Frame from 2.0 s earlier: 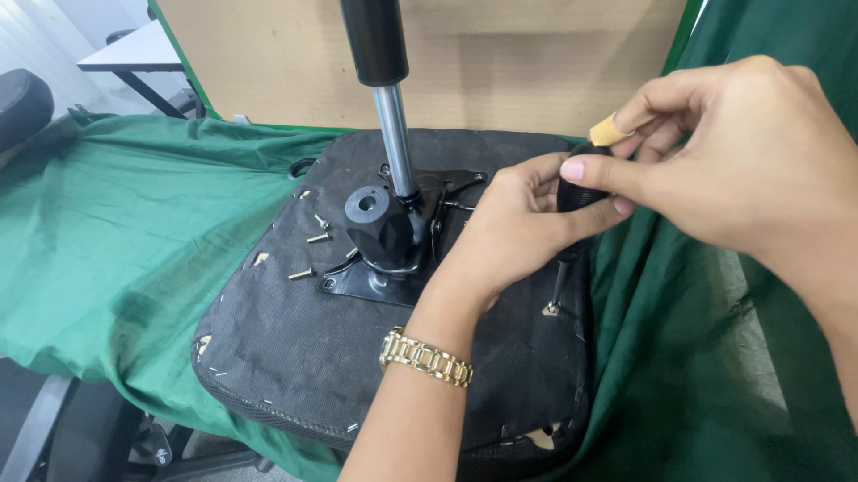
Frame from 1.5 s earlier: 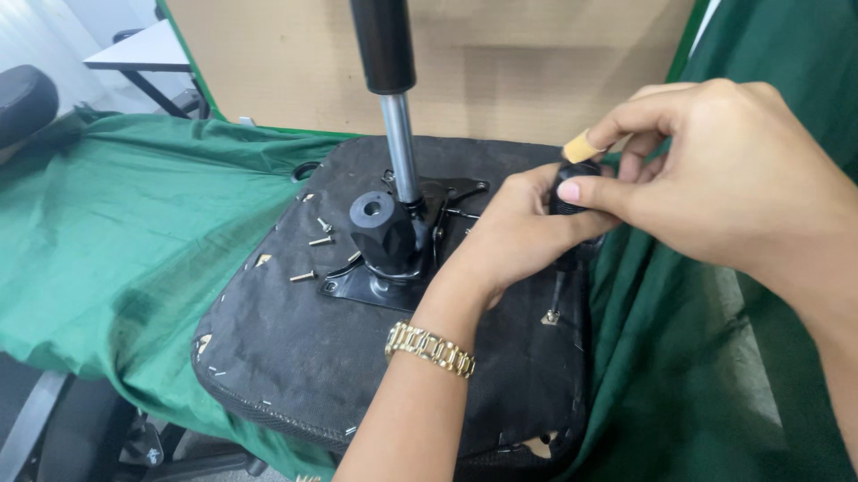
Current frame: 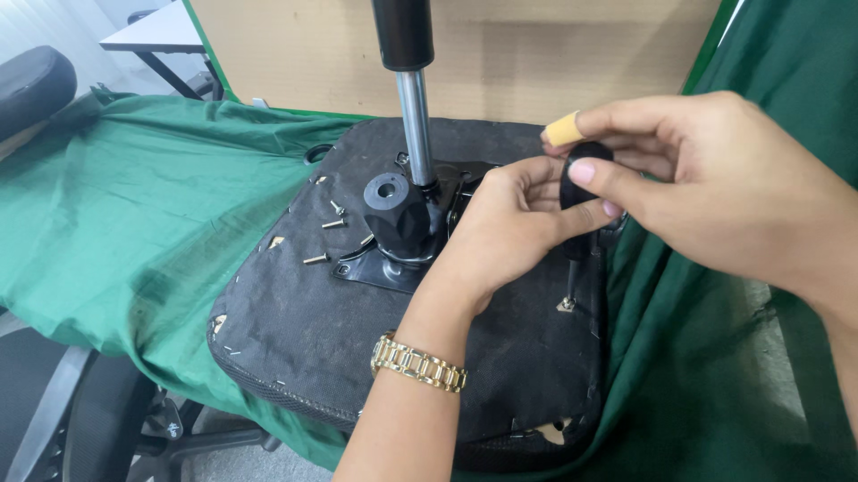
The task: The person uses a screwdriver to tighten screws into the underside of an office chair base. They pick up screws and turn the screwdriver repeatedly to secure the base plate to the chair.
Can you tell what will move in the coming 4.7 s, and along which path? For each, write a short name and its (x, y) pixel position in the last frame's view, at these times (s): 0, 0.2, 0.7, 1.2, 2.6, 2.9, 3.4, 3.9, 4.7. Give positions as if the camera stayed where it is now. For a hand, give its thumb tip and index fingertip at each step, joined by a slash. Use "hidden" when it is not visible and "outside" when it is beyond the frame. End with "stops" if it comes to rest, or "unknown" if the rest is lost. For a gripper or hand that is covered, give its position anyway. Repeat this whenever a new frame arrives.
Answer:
black-handled screwdriver: (581, 217) (575, 214) (576, 211) (598, 210) (588, 193) (600, 190) (589, 184) (584, 188) (602, 193)
silver screw: (568, 301) (565, 298) (559, 299) (569, 295) (560, 273) (567, 273) (592, 266) (579, 277) (576, 284)
left hand: (618, 215)/(597, 188) (620, 216)/(607, 191) (614, 210)/(591, 165) (622, 210)/(614, 181) (618, 196)/(633, 182) (632, 192)/(640, 160) (631, 199)/(637, 173) (625, 190)/(627, 155) (630, 181)/(628, 161)
right hand: (577, 174)/(569, 130) (574, 176)/(581, 110) (586, 170)/(581, 132) (589, 167)/(591, 135) (595, 147)/(575, 127) (586, 149)/(614, 116) (600, 152)/(582, 117) (582, 142)/(570, 113) (594, 156)/(602, 123)

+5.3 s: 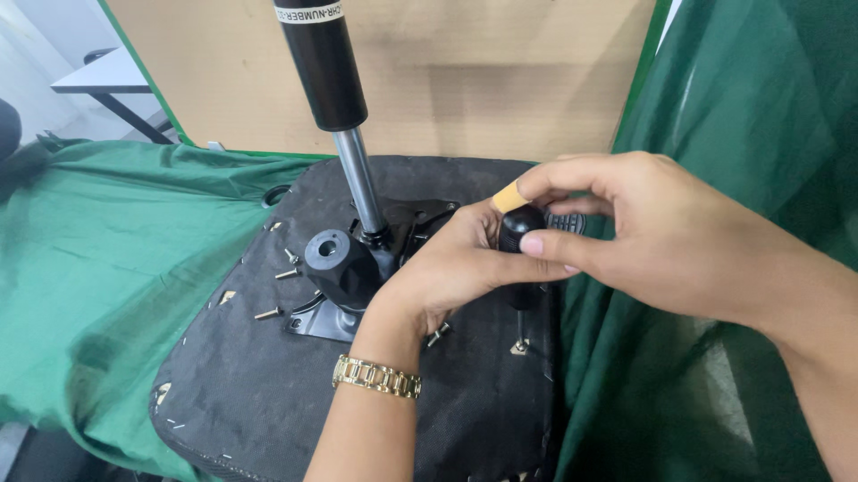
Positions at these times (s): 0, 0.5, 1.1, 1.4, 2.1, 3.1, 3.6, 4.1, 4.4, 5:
black-handled screwdriver: (521, 261) (534, 256) (529, 258) (539, 260) (520, 258) (529, 257) (534, 257) (530, 259) (531, 260) (531, 266)
left hand: (562, 268)/(570, 223) (565, 257)/(572, 231) (564, 257)/(564, 242) (557, 254)/(565, 227) (549, 257)/(561, 234) (562, 251)/(571, 235) (556, 246)/(554, 209) (562, 254)/(564, 233) (559, 264)/(552, 245) (558, 275)/(547, 236)
right hand: (510, 245)/(500, 204) (526, 221)/(511, 181) (527, 221)/(504, 196) (518, 225)/(544, 186) (510, 230)/(489, 199) (515, 229)/(510, 199) (524, 219)/(532, 185) (532, 234)/(527, 198) (524, 232)/(508, 200) (527, 234)/(527, 200)

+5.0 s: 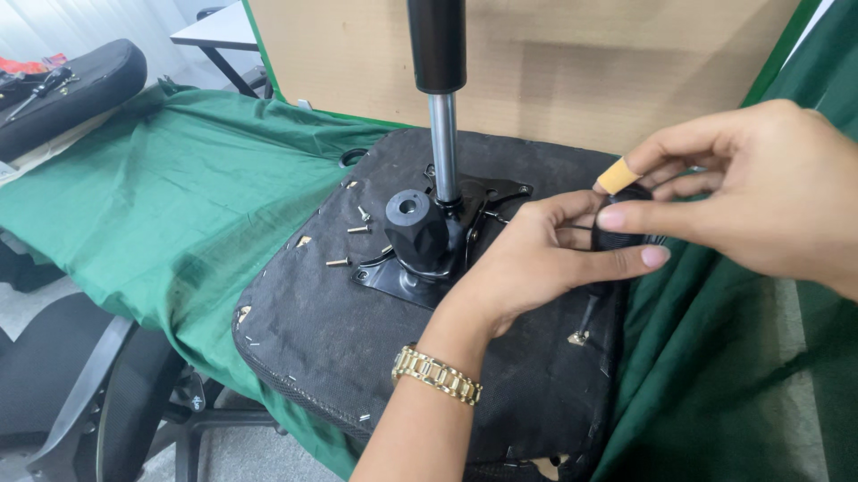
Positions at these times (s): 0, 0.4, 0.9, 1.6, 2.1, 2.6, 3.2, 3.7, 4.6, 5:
black-handled screwdriver: (611, 249) (613, 246) (608, 247) (613, 242) (616, 243) (613, 240) (613, 226) (609, 228) (623, 224) (613, 226)
left hand: (643, 258)/(633, 222) (657, 251)/(642, 229) (654, 246)/(622, 242) (648, 244)/(644, 225) (644, 245)/(651, 228) (647, 242)/(626, 240) (626, 218)/(637, 210) (618, 233)/(645, 218) (638, 229)/(663, 212) (628, 231)/(654, 219)
right hand: (613, 216)/(617, 183) (606, 209)/(595, 185) (632, 207)/(610, 174) (623, 209)/(625, 180) (612, 212)/(631, 180) (632, 192)/(626, 169) (621, 167)/(617, 138) (619, 174)/(619, 105) (625, 171)/(665, 125) (627, 180)/(623, 123)

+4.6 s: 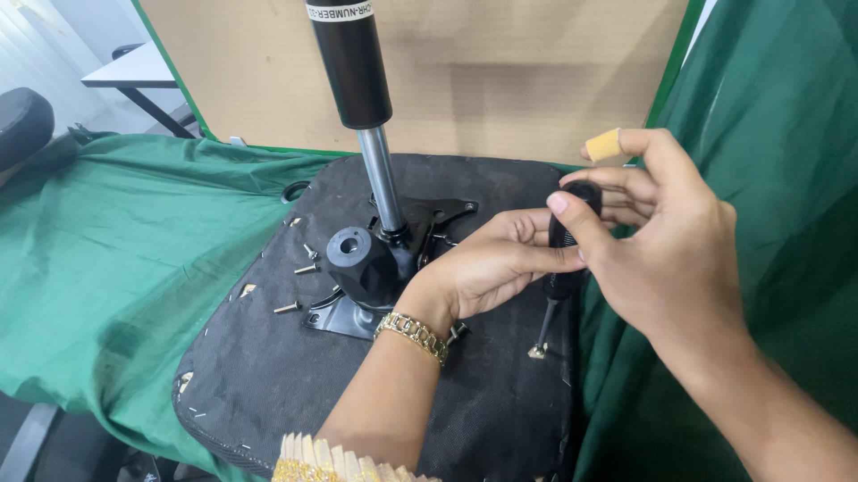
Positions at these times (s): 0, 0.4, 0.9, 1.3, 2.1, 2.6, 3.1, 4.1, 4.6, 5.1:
black-handled screwdriver: (567, 249) (558, 253) (552, 253) (557, 251) (555, 254) (560, 252) (553, 253) (540, 253) (533, 255) (534, 258)
left hand: (582, 253)/(604, 232) (572, 256)/(596, 241) (562, 258)/(590, 238) (571, 256)/(593, 238) (563, 258)/(587, 240) (565, 258)/(589, 229) (558, 260)/(585, 238) (560, 270)/(578, 249) (569, 275)/(584, 260) (573, 284)/(590, 266)
right hand: (561, 198)/(593, 151) (564, 209)/(554, 151) (574, 201)/(556, 127) (576, 208)/(587, 135) (555, 209)/(567, 129) (555, 207)/(587, 132) (559, 211)/(553, 134) (541, 219)/(566, 132) (521, 223)/(555, 145) (524, 228)/(525, 143)

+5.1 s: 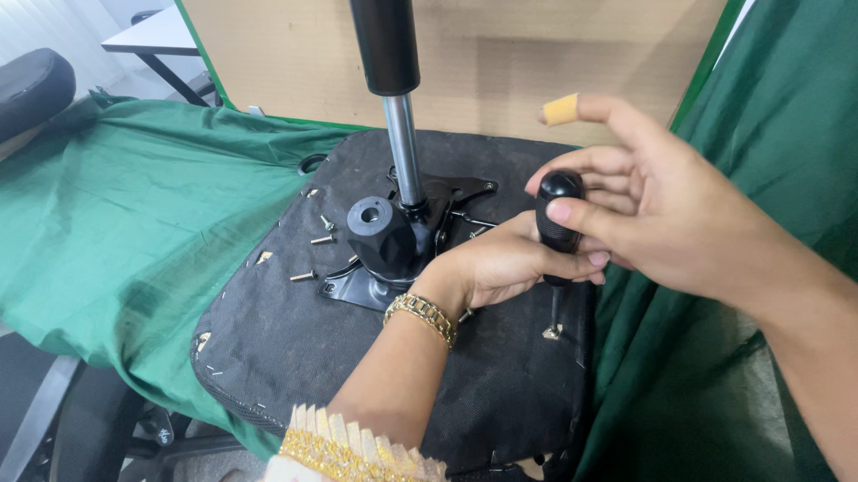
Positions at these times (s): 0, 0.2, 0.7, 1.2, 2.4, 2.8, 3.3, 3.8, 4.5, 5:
black-handled screwdriver: (558, 234) (570, 232) (575, 235) (602, 246) (582, 256) (574, 247) (575, 250) (575, 244) (584, 247) (581, 252)
left hand: (594, 263)/(613, 247) (605, 258)/(617, 236) (617, 247)/(621, 240) (634, 294)/(657, 267) (597, 286)/(616, 261) (576, 252)/(578, 224) (574, 253)/(588, 242) (579, 261)/(588, 241) (573, 277)/(594, 254) (573, 282)/(590, 269)
right hand: (553, 201)/(558, 114) (570, 199)/(600, 111) (577, 196)/(577, 122) (568, 130)/(528, 127) (527, 156)/(511, 142) (551, 100)/(564, 102) (522, 128)/(494, 139) (534, 108)/(544, 106) (544, 132)/(509, 140) (548, 174)/(499, 180)

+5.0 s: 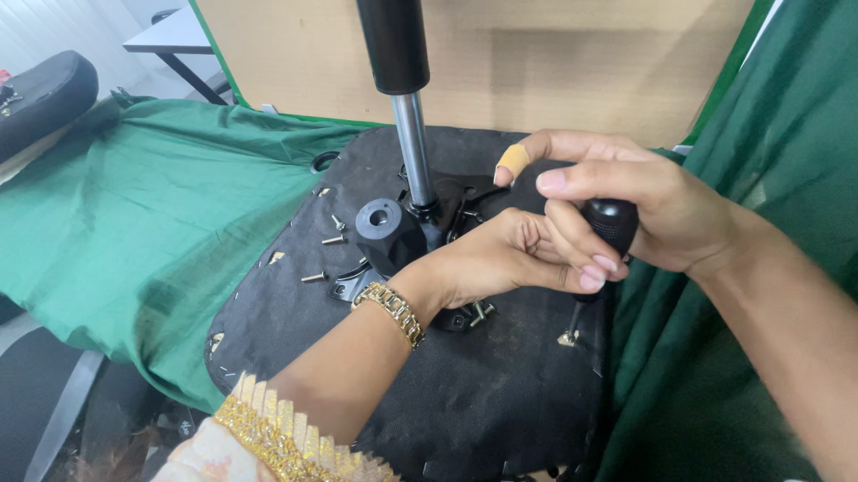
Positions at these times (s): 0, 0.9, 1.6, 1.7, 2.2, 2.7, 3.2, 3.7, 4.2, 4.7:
black-handled screwdriver: (601, 252) (615, 238) (612, 247) (634, 248) (567, 322) (541, 297) (517, 287) stops
silver screw: hidden hidden hidden (537, 241) (537, 241) (537, 241) (467, 337) (518, 390) (535, 429) (533, 467)
left hand: (592, 285)/(610, 271) (609, 277)/(632, 256) (571, 300)/(572, 273) (507, 283)/(522, 250) (506, 259)/(481, 253) (472, 255)/(470, 246) (452, 371)/(443, 363) (516, 480)/(497, 425) (488, 475)/(487, 442) (476, 459)/(464, 438)
right hand: (564, 173)/(512, 180) (580, 141)/(544, 130) (576, 169)/(583, 142) (608, 169)/(608, 163) (458, 403)/(492, 393) (484, 388)/(469, 368) (456, 377)/(466, 337) (510, 421)/(517, 396) (520, 472)/(526, 445) outside/(517, 476)

